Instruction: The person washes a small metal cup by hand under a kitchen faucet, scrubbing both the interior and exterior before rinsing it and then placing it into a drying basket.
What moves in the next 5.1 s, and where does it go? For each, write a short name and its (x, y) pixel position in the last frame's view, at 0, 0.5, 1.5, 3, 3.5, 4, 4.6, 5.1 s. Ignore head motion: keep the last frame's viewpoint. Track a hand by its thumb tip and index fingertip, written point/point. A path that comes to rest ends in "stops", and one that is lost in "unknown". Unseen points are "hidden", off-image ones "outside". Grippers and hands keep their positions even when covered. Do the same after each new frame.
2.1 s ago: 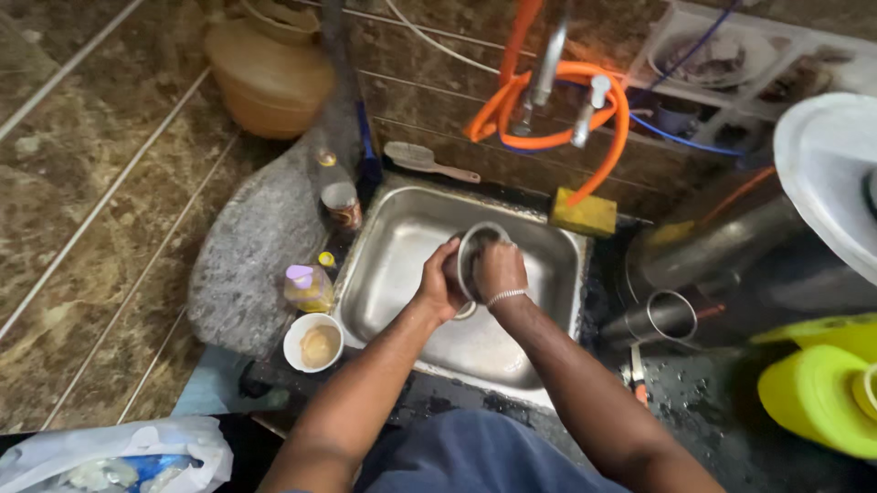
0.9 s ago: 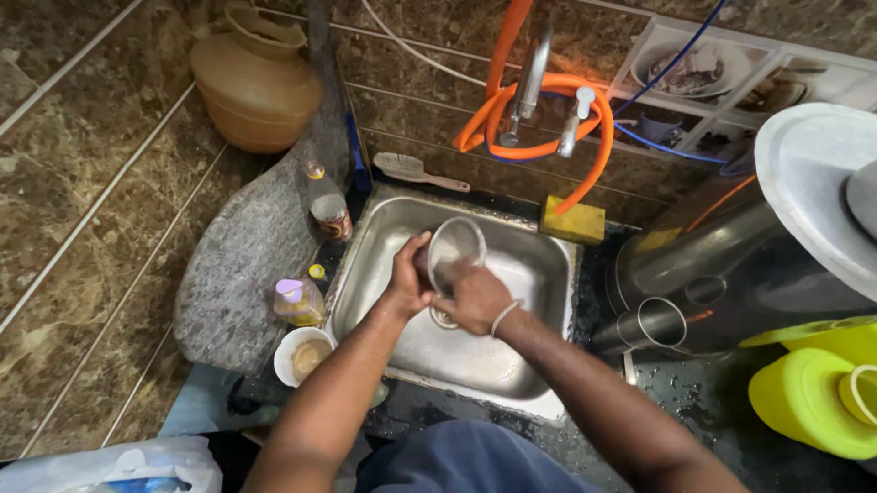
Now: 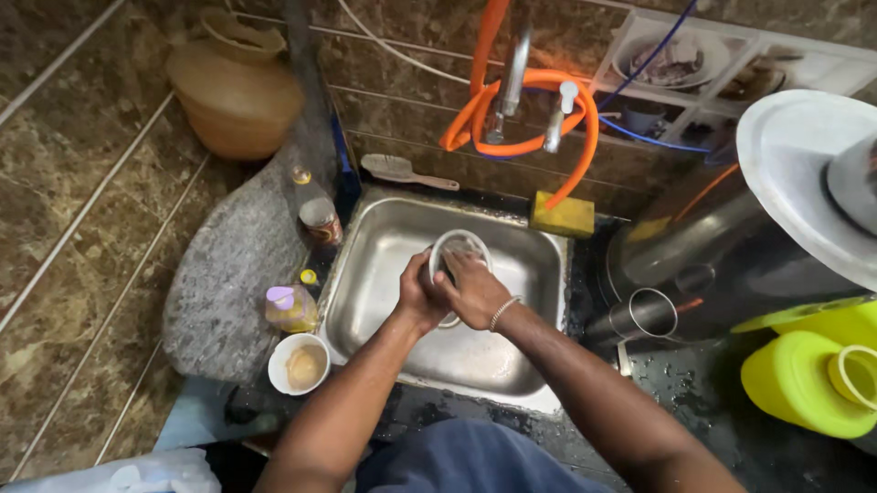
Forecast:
small steel cup: (458, 259) (453, 268) (446, 276) (455, 277) (458, 285) (458, 274) (440, 293) (444, 282)
left hand: (424, 257)/(454, 254) (425, 248)/(456, 250) (424, 259)/(446, 257) (440, 258)/(451, 265) (466, 271)/(469, 267) (454, 246)/(452, 266) (446, 273)/(446, 268) (457, 255)/(458, 277)
right hand: (428, 285)/(437, 258) (419, 310)/(437, 275) (464, 251)/(430, 268) (436, 314)/(444, 270) (459, 333)/(432, 313) (440, 325)/(428, 298) (413, 350)/(419, 299) (415, 353)/(417, 298)

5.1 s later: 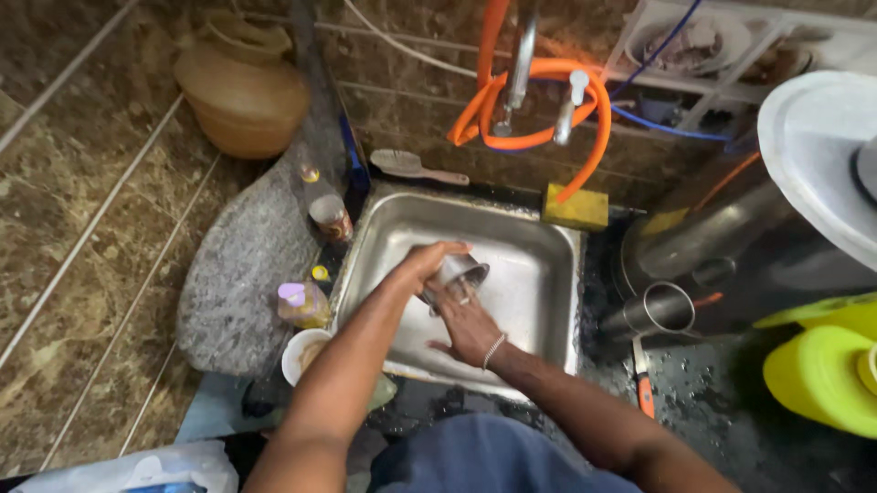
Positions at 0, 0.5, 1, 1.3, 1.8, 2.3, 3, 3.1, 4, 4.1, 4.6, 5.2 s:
small steel cup: (458, 277) (456, 265) (467, 268) (454, 301) (460, 259) (458, 285) (451, 267) (455, 269) (458, 275) (455, 280) (454, 305) (455, 307)
left hand: (470, 250)/(472, 272) (462, 263)/(453, 241) (476, 250)/(472, 261) (473, 239)/(458, 259) (452, 244)/(447, 249) (468, 261)/(469, 262) (437, 258)/(458, 271) (445, 258)/(458, 275) (443, 254)/(462, 288) (453, 266)/(442, 255) (441, 274)/(466, 288) (431, 284)/(459, 292)
right hand: (430, 348)/(431, 294) (458, 293)/(447, 281) (454, 319)/(447, 292) (443, 312)/(436, 305) (444, 299)/(435, 283) (446, 344)/(451, 290) (432, 333)/(437, 285) (455, 317)/(441, 288) (453, 309)/(441, 296) (442, 309)/(440, 301) (454, 357)/(460, 308) (476, 312)/(456, 292)

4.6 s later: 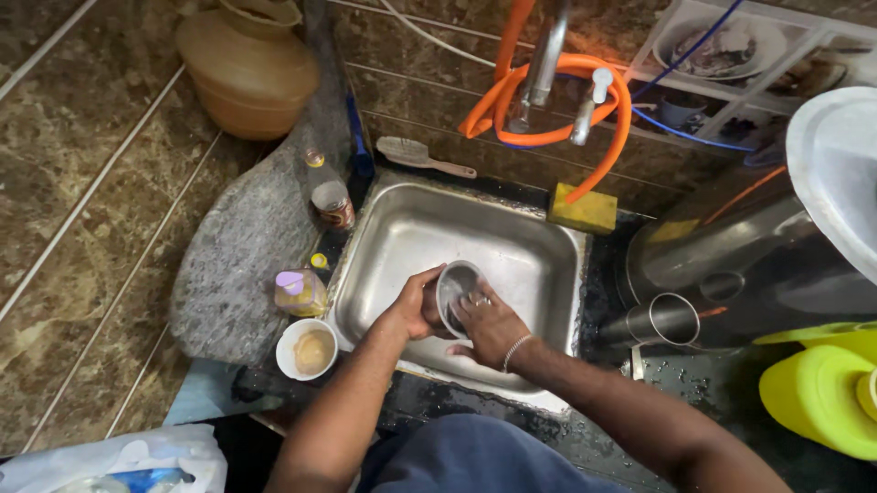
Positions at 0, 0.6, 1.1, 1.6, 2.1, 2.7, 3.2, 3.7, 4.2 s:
small steel cup: (455, 299) (455, 300) (461, 289) (458, 278) (457, 286) (465, 284) (453, 280) (464, 292) (353, 222)
steel wool scrubber: hidden (465, 280) (470, 268) (470, 273) (469, 277) (503, 286) (495, 267) (415, 300) (333, 334)
left hand: (443, 266)/(468, 282) (432, 275)/(460, 285) (446, 262)/(463, 267) (439, 257)/(451, 255) (439, 261)/(451, 260) (442, 258)/(460, 271) (420, 260)/(452, 266) (452, 287)/(446, 282) (345, 209)/(350, 206)
right hand: (453, 352)/(461, 302) (478, 307)/(458, 286) (468, 275)/(474, 252) (452, 292)/(453, 276) (475, 275)/(463, 275) (509, 285)/(503, 266) (491, 265)/(487, 252) (497, 279)/(483, 279) (350, 341)/(339, 329)

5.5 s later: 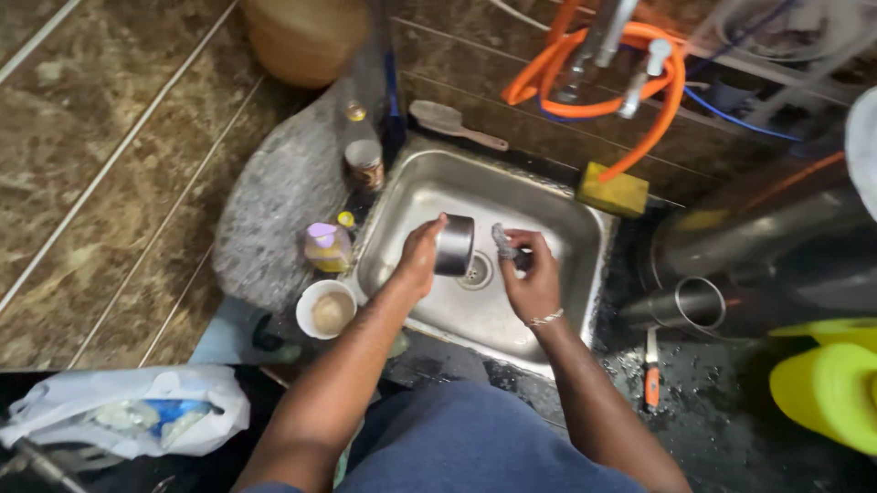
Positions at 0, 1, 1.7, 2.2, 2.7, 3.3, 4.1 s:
small steel cup: (454, 245) (511, 254) (506, 252) (514, 207) (506, 221) (519, 199) (509, 250)
steel wool scrubber: (510, 248) (537, 241) (513, 230) (532, 222) (549, 214) (564, 200) hidden
left hand: (442, 216)/(453, 222) (511, 229)/(514, 227) (477, 204)/(509, 205) (473, 209)/(489, 204) (474, 220)/(490, 211) (486, 217)/(505, 201) (486, 198)/(494, 222)
right hand: (495, 253)/(505, 246) (559, 243)/(552, 227) (523, 232)/(515, 214) (514, 237)/(500, 220) (556, 217)/(552, 198) (559, 216)/(557, 196) (542, 240)/(522, 223)

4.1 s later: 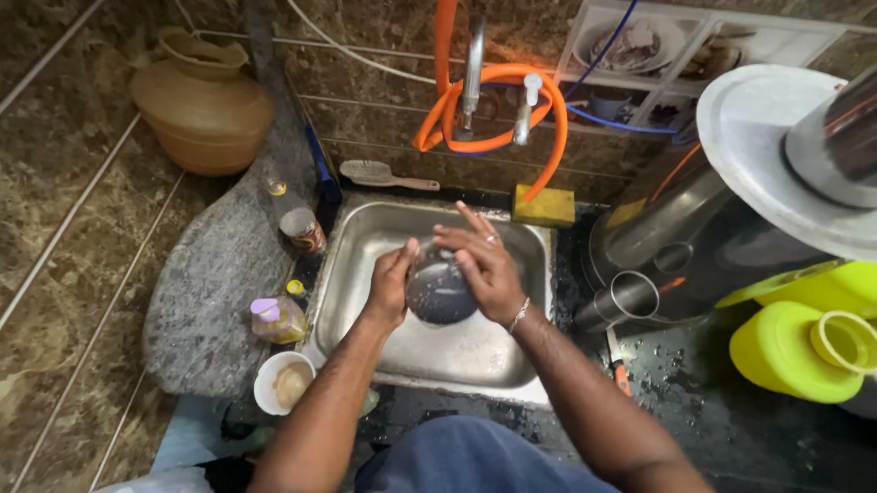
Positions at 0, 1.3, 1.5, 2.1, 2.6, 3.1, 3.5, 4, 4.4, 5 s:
small steel cup: (441, 285) (453, 302) (445, 301) (438, 270) (433, 280) (431, 281) (425, 281) (410, 324) (399, 312) (335, 255)
steel wool scrubber: hidden (449, 272) (448, 271) (448, 266) (447, 262) (433, 265) (423, 267) (410, 269) (448, 299) (324, 352)
left hand: (408, 242)/(422, 262) (407, 254)/(445, 272) (400, 251)/(444, 273) (403, 259)/(423, 254) (407, 266)/(425, 258) (392, 252)/(435, 252) (388, 278)/(409, 267) (414, 315)/(408, 321) (371, 280)/(378, 283) (284, 240)/(311, 241)
right hand: (456, 271)/(439, 258) (448, 278)/(448, 270) (433, 298)/(433, 269) (435, 292)/(413, 280) (454, 262)/(443, 248) (420, 275)/(415, 263) (467, 269)/(458, 256) (408, 247)/(403, 251) (447, 276)/(440, 297) (327, 354)/(328, 335)

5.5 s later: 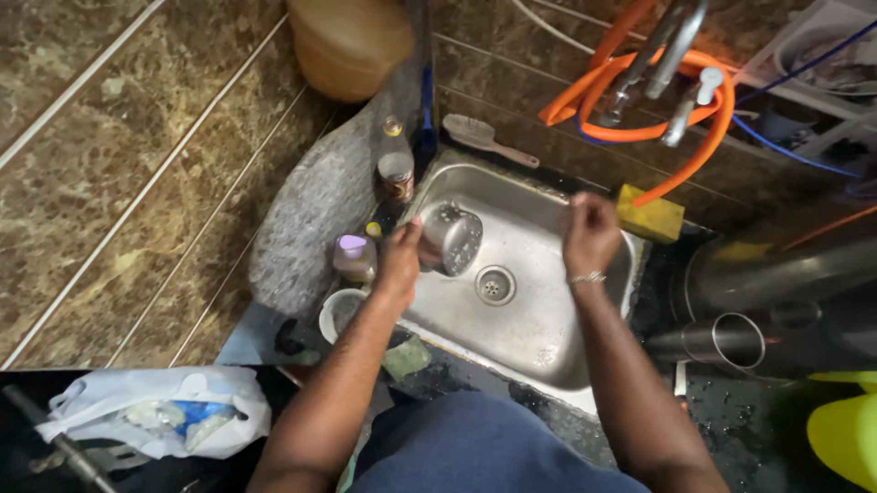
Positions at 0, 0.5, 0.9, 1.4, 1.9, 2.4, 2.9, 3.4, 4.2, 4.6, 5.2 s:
small steel cup: (448, 240) (495, 259) (497, 252) (534, 239) (535, 236) (517, 217) (519, 232) (482, 244) (556, 231) (573, 249) (575, 259)
steel wool scrubber: (369, 308) (351, 318) stops
left hand: (417, 217)/(433, 227) (473, 239)/(486, 243) (478, 233)/(491, 240) (521, 219)/(527, 223) (514, 214)/(528, 219) (487, 203)/(505, 200) (483, 219)/(505, 216) (447, 225)/(469, 227) (532, 204)/(543, 213) (559, 205)/(564, 207) (576, 219)/(568, 205)
right hand: (579, 196)/(579, 198) (609, 105)/(609, 103) (593, 140)/(590, 140) (548, 243)/(557, 227) (565, 227)/(571, 214) (562, 234)/(571, 218) (559, 225)/(559, 216) (535, 201)/(537, 203) (597, 224)/(568, 231) (607, 261)/(598, 255) (610, 267)/(605, 266)

